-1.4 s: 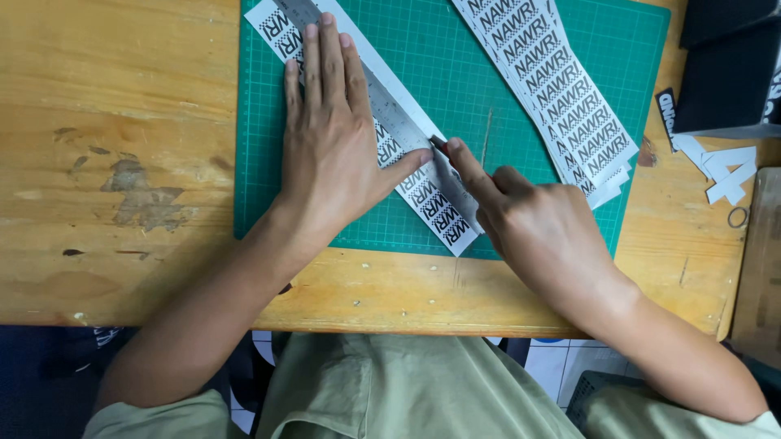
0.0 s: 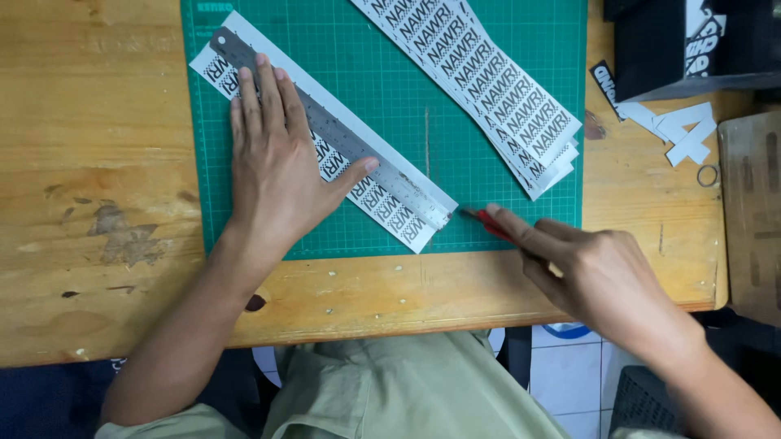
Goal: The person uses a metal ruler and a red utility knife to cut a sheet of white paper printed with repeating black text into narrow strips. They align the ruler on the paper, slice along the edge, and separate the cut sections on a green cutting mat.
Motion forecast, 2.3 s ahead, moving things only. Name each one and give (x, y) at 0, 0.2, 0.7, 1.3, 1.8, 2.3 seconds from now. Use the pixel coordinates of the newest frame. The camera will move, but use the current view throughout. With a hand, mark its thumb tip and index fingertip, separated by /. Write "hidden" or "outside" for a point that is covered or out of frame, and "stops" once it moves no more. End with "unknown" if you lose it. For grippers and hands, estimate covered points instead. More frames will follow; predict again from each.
metal ruler: (330, 128) (330, 128) (336, 148) (336, 147) (343, 153) (346, 156)
red utility knife: (500, 228) (482, 133) (415, 84) stops
narrow white paper strip: (344, 112) (344, 112) (344, 112) (344, 112) (344, 112) (360, 106)
left hand: (378, 160)/(279, 69) (380, 160)/(280, 67) (368, 174)/(290, 82) (370, 171)/(294, 82) (380, 185)/(372, 105) (377, 188)/(368, 161)
right hand: (525, 251)/(492, 203) (480, 157)/(480, 107) (390, 133)/(385, 95) (399, 160)/(389, 112) (409, 179)/(395, 120) (412, 152)/(410, 144)

